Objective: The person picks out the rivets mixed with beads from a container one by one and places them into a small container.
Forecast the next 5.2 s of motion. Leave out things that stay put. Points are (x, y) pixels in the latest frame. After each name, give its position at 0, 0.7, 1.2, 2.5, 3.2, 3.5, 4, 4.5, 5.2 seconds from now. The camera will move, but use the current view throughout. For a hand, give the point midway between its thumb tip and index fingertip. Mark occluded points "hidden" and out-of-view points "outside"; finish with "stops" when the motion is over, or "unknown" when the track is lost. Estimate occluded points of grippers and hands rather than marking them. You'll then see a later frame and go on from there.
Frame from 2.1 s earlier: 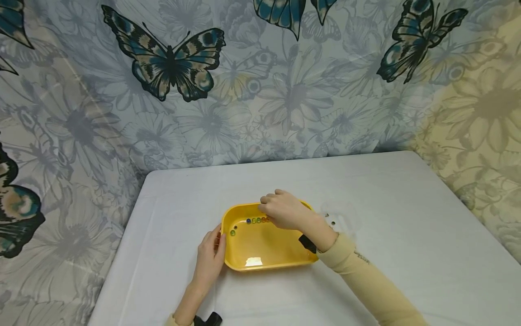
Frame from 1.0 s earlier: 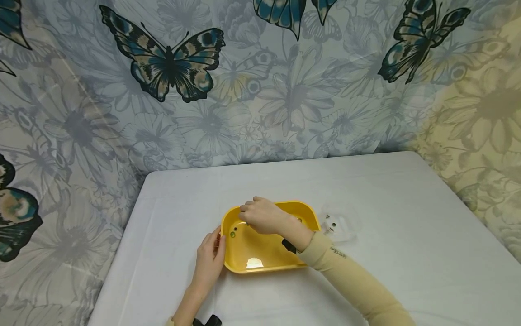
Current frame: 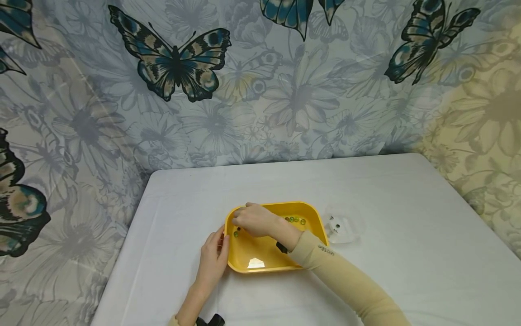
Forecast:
right hand: (246, 227) (243, 231) (242, 232) (245, 233) (248, 233) (249, 233) (252, 232) (260, 231) (271, 227)

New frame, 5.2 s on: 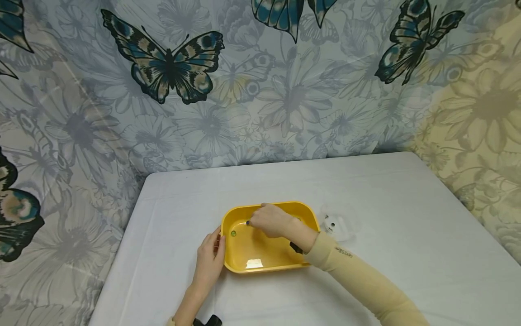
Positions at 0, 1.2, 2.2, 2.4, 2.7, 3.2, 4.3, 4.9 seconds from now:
right hand: (267, 227) (276, 223) (293, 219) (295, 218) (302, 215) (315, 213) (333, 217) unknown

